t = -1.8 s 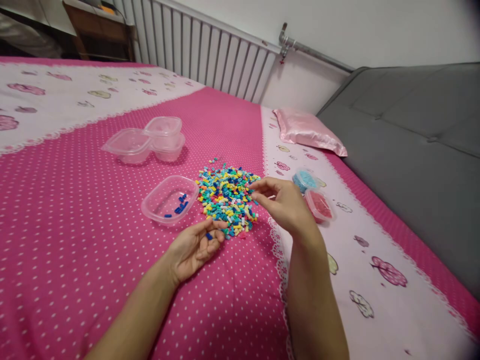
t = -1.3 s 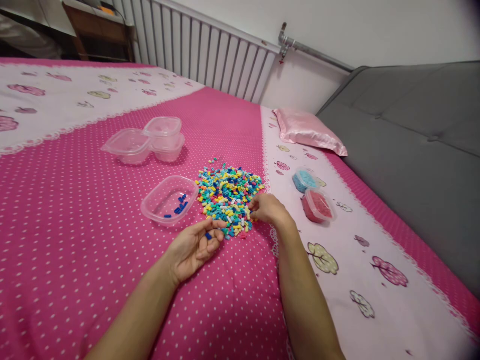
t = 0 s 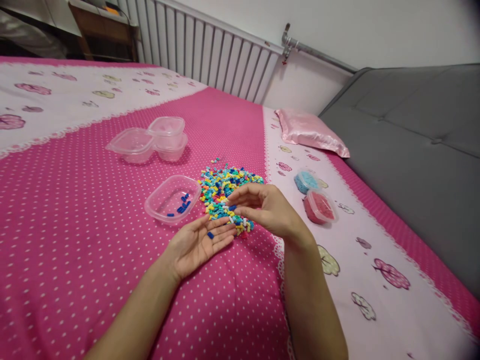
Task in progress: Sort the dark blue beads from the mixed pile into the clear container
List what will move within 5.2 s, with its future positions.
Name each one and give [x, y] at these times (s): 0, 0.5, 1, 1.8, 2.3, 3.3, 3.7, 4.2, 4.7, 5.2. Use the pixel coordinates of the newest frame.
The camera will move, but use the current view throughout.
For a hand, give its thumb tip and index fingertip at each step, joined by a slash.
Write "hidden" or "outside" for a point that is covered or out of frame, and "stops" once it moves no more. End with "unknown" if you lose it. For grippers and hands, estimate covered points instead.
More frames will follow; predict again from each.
dark blue bead: [232, 208] [215, 239] stops
dark blue bead: hidden hidden hidden [240, 201] [227, 204] [215, 229] stops
dark blue bead: hidden hidden hidden hidden hidden hidden hidden hidden [244, 191] [229, 196]
right hand: [234, 212]/[229, 202] [249, 205]/[242, 199] [250, 217]/[241, 208] [245, 203]/[236, 197] [233, 207]/[224, 198] [242, 209]/[232, 205] [247, 213]/[236, 209] [244, 214]/[235, 210] [247, 195]/[244, 189] [232, 201]/[230, 193]

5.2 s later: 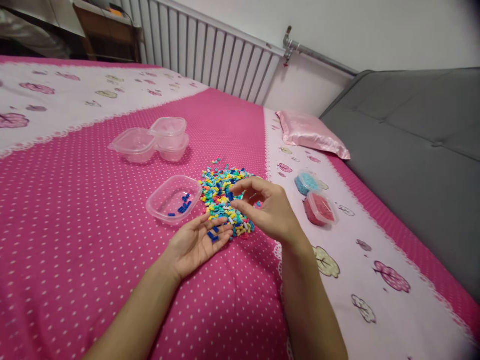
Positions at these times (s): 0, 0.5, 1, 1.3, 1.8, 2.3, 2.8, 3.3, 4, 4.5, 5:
right hand: [234, 201]/[231, 194] [239, 198]/[233, 192] [236, 201]/[227, 196] [237, 204]/[231, 199] [247, 199]/[245, 196] [243, 193]/[242, 190] [222, 213]/[210, 196] [243, 193]/[235, 184] [237, 203]/[236, 202] [240, 203]/[236, 199] [254, 190]/[249, 187]

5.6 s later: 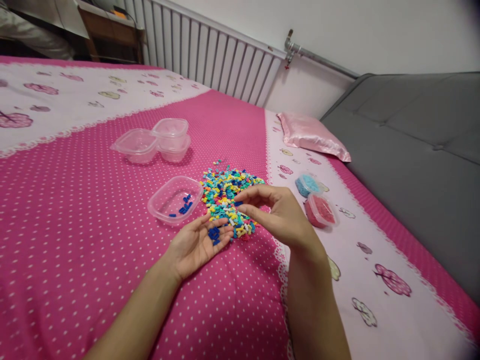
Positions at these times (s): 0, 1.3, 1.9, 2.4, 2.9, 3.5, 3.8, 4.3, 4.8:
dark blue bead: hidden hidden hidden hidden hidden [250, 194] [235, 204] hidden hidden
right hand: [240, 206]/[234, 202] [263, 215]/[254, 209] [251, 214]/[252, 214] [257, 210]/[255, 210] [254, 216]/[252, 212] [250, 197]/[252, 195] [237, 207]/[237, 204] [244, 199]/[241, 196] [258, 209]/[255, 207]

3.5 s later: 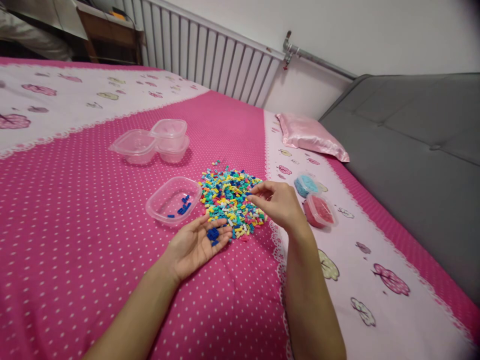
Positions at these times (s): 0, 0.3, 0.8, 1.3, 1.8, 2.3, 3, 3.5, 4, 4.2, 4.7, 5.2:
dark blue bead: [248, 194] [234, 204] hidden hidden hidden hidden hidden hidden hidden hidden hidden hidden
dark blue bead: hidden hidden hidden hidden hidden [253, 202] [234, 204] hidden hidden hidden hidden hidden
right hand: [249, 197]/[250, 196] [235, 208]/[236, 204] [242, 199]/[240, 197] [257, 210]/[253, 208] [259, 219]/[252, 212] [254, 205]/[252, 201] [235, 211]/[230, 201] [251, 199]/[245, 194] [248, 212]/[238, 208] [247, 211]/[241, 208] [252, 204]/[248, 202] [238, 212]/[232, 212]

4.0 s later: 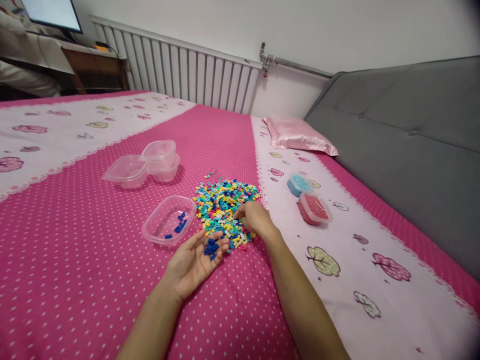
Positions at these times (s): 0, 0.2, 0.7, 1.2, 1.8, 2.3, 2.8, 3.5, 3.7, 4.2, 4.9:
right hand: [245, 222]/[235, 218] [244, 221]/[238, 218] [248, 212]/[244, 211] [233, 225]/[227, 226] [251, 215]/[245, 212] [246, 231]/[238, 225] [256, 216]/[250, 214] [242, 212]/[238, 210] [235, 222]/[228, 221] [234, 223]/[229, 222] [246, 229]/[241, 223]

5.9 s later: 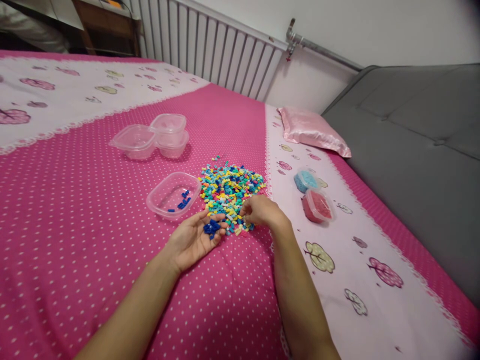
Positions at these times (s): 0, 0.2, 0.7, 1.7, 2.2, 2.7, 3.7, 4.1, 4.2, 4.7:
dark blue bead: hidden hidden hidden hidden [242, 192] [228, 200] hidden hidden hidden hidden
right hand: [250, 222]/[242, 217] [250, 224]/[242, 219] [246, 223]/[243, 221] [254, 213]/[249, 211] [247, 192]/[244, 190] [235, 198]/[233, 198] [244, 211]/[238, 209] [243, 219]/[238, 215] [242, 219]/[238, 216] [246, 206]/[244, 204]

